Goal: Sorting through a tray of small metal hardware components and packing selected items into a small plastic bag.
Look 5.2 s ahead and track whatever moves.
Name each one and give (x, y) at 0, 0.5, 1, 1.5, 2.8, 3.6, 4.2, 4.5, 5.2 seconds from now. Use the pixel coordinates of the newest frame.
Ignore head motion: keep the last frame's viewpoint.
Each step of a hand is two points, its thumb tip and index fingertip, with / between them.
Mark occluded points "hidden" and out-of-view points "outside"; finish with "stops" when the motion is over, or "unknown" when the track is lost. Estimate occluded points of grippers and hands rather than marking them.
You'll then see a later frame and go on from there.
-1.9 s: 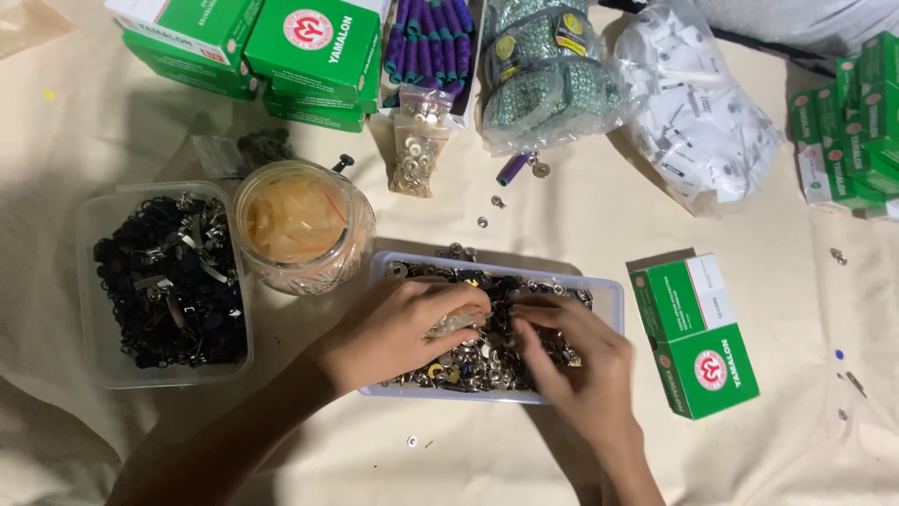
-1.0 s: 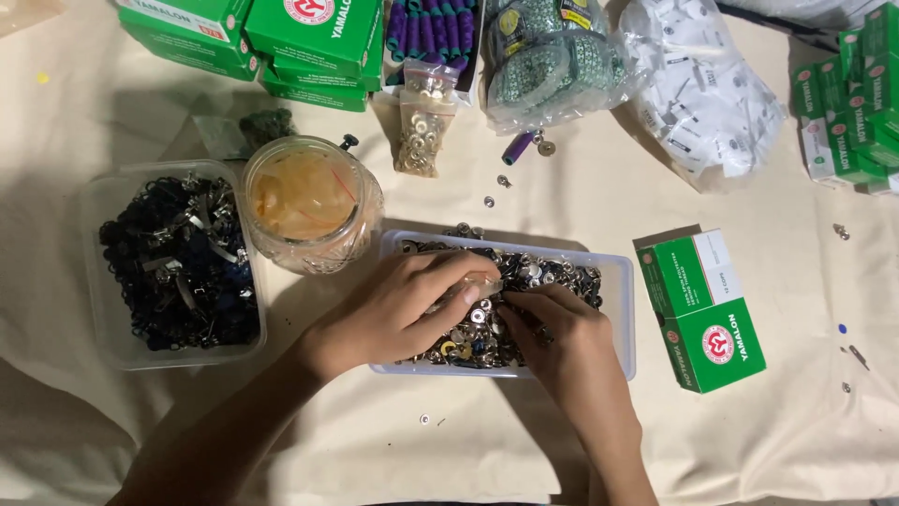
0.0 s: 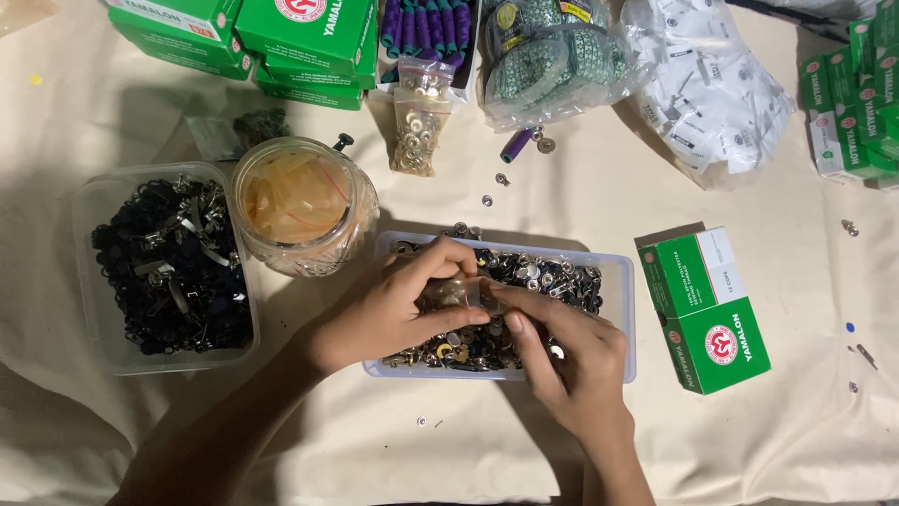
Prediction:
small zip bag filled with metal snaps: (458, 294) (458, 291) (464, 275) (462, 273) (400, 166) (414, 167) stops
small amber-tinted zip bag, nearly empty: hidden hidden hidden hidden hidden hidden hidden (288, 200) (465, 277)
left hand: (482, 322)/(471, 278) (476, 318)/(479, 273) (467, 299)/(470, 253) (461, 286)/(465, 248) (409, 256)/(411, 238) (243, 173)/(281, 183) (239, 149)/(283, 173) (242, 151)/(292, 168) (441, 284)/(442, 249)
right hand: (514, 316)/(500, 295) (496, 315)/(507, 303) (495, 285)/(496, 278) (491, 274)/(493, 268) (430, 160)/(429, 154) (312, 259)/(326, 240) (300, 254)/(297, 233) (320, 233)/(306, 218) (526, 275)/(531, 274)

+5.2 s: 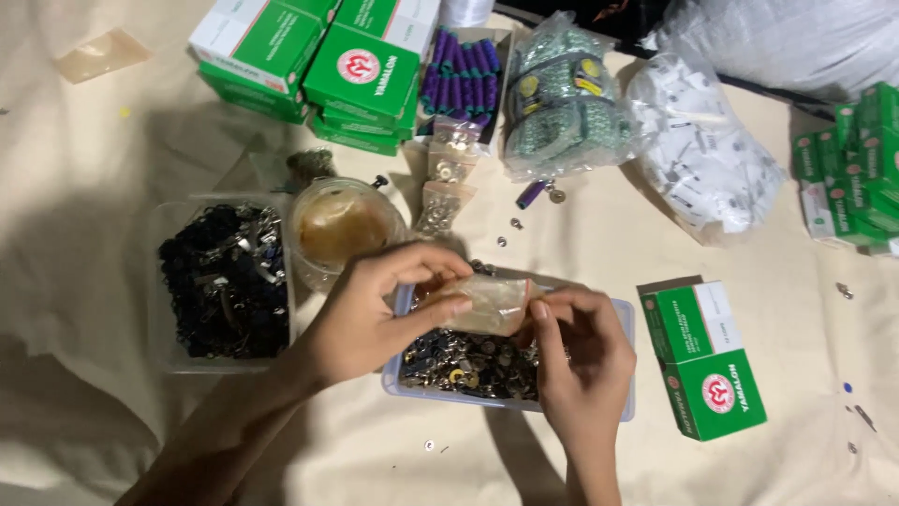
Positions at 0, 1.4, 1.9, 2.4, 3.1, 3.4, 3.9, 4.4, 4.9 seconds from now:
small amber-tinted zip bag, nearly empty: (486, 304) (544, 310) (529, 312) (500, 321) (490, 336) (489, 348) (482, 327) (450, 299) (458, 285)
left hand: (466, 307)/(469, 277) (495, 322)/(508, 301) (485, 320)/(494, 315) (502, 333)/(514, 307) (507, 343)/(515, 320) (510, 358)/(521, 319) (501, 350)/(497, 277) (433, 301)/(460, 276) (453, 281)/(474, 256)
right hand: (539, 306)/(543, 305) (512, 363)/(503, 363) (523, 347)/(522, 321) (520, 337)/(518, 326) (516, 343)/(528, 346) (513, 355)/(523, 358) (553, 342)/(552, 330) (491, 367)/(480, 337) (522, 350)/(515, 320)

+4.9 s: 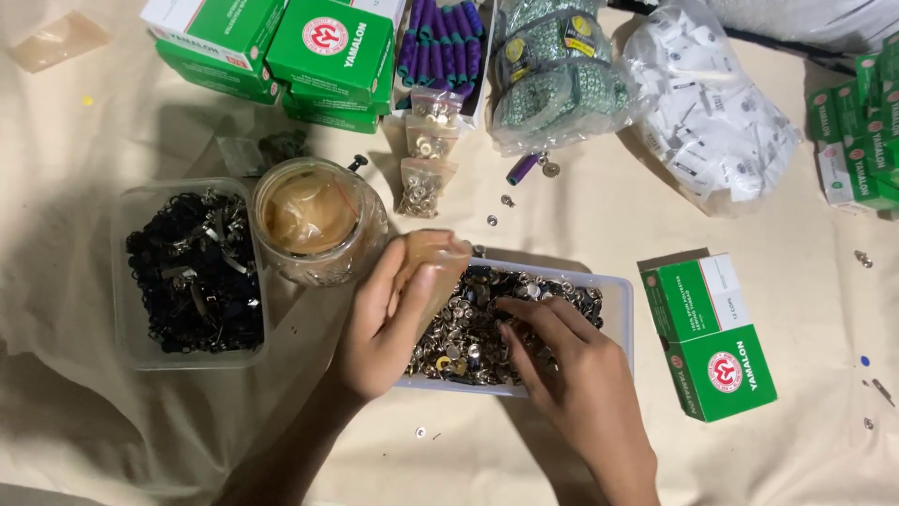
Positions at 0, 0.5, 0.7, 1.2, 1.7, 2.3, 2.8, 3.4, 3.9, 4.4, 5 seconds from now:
small amber-tinted zip bag, nearly empty: (433, 271) (455, 283) (456, 260) (452, 266) (445, 270) (453, 274) (470, 306) (465, 316) (471, 316) (469, 323) (473, 326)
left hand: (425, 268)/(450, 239) (458, 270)/(457, 241) (472, 266)/(475, 244) (462, 276)/(470, 252) (449, 267)/(463, 246) (474, 294)/(469, 268) (483, 321)/(486, 297) (469, 320)/(490, 306) (491, 320)/(494, 304) (493, 327)/(502, 313) (497, 343)/(507, 312)
right hand: (507, 338)/(499, 306) (489, 325)/(479, 301) (472, 322)/(464, 294) (474, 322)/(471, 308) (484, 320)/(474, 309) (544, 319)/(537, 307) (515, 344)/(523, 324) (509, 322)/(502, 311) (502, 328)/(498, 308) (508, 332)/(507, 309) (509, 334)/(515, 326)

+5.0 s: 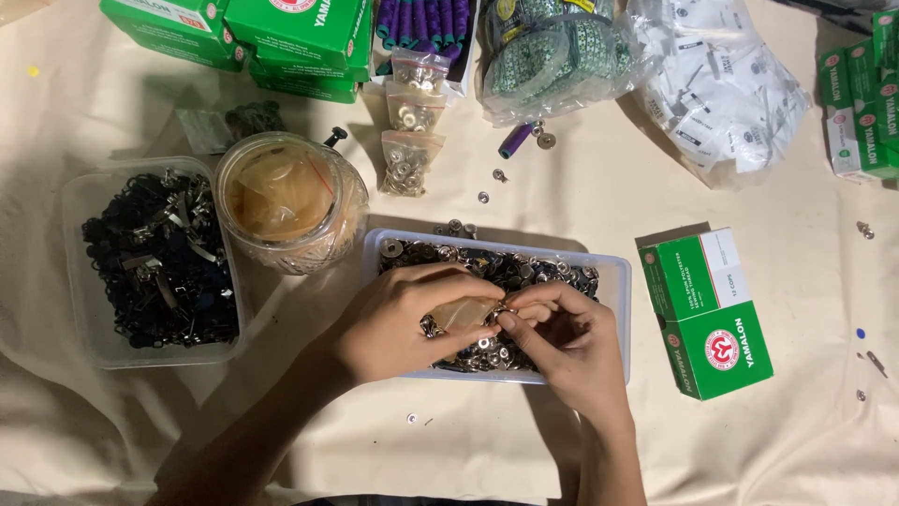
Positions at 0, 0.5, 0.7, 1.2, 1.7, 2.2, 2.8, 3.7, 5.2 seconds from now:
left hand: (489, 330)/(500, 297) (479, 300)/(488, 283) (479, 307)/(488, 293) (460, 329)/(475, 319) (490, 317)/(478, 299) (493, 337)/(490, 291) (495, 341)/(489, 295) (485, 331)/(494, 288) (466, 331)/(481, 276)
right hand: (502, 319)/(508, 310) (513, 302)/(510, 291) (503, 312)/(497, 296) (518, 308)/(520, 305) (496, 314)/(487, 296) (510, 315)/(511, 308) (510, 329)/(498, 319) (532, 343)/(522, 293) (500, 318)/(489, 310)

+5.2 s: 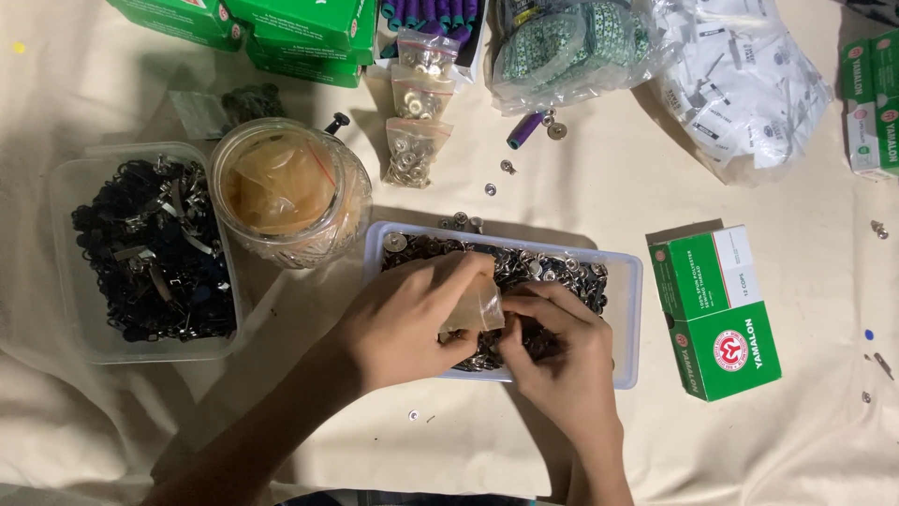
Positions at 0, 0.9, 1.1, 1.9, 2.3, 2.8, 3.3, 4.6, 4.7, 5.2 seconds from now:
small amber-tinted zip bag, nearly empty: (473, 306) (467, 305) (463, 304) (468, 315) (471, 314) (472, 317) (475, 306) (527, 282) (524, 283) (525, 304)
left hand: (470, 330)/(486, 274) (446, 313)/(489, 276) (460, 320)/(487, 272) (498, 348)/(508, 292) (496, 347)/(507, 289) (497, 352)/(514, 279) (490, 352)/(514, 267) (460, 289)/(447, 209) (462, 288)/(458, 222) (462, 288)/(472, 263)
right hand: (506, 319)/(495, 309) (493, 321)/(489, 310) (496, 314)/(491, 307) (512, 327)/(519, 320) (522, 326)/(522, 319) (504, 334)/(526, 333) (500, 339)/(504, 334) (546, 318)/(534, 301) (541, 323)/(531, 294) (511, 337)/(492, 290)

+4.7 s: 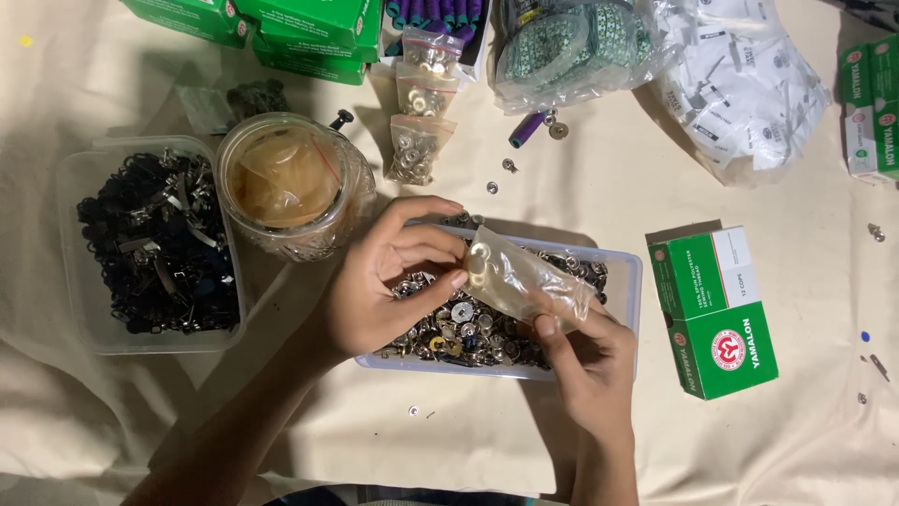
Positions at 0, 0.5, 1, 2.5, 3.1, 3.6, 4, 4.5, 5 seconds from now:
small amber-tinted zip bag, nearly empty: (527, 280) (528, 301) (527, 303) (501, 309) (424, 248) (418, 240) (438, 241) (443, 257) (446, 260)
left hand: (466, 284)/(463, 218) (465, 284)/(475, 260) (475, 305)/(484, 254) (479, 346)/(480, 302) (401, 238)/(440, 218) (392, 231)/(456, 200) (433, 267)/(456, 209) (450, 280)/(465, 224) (452, 283)/(469, 228)
right hand: (543, 321)/(533, 292) (513, 333)/(495, 286) (504, 332)/(491, 282) (532, 322)/(532, 317) (509, 299)/(518, 272) (514, 295)/(514, 286) (532, 292)/(527, 281) (525, 291)/(527, 258) (525, 293)/(519, 287)

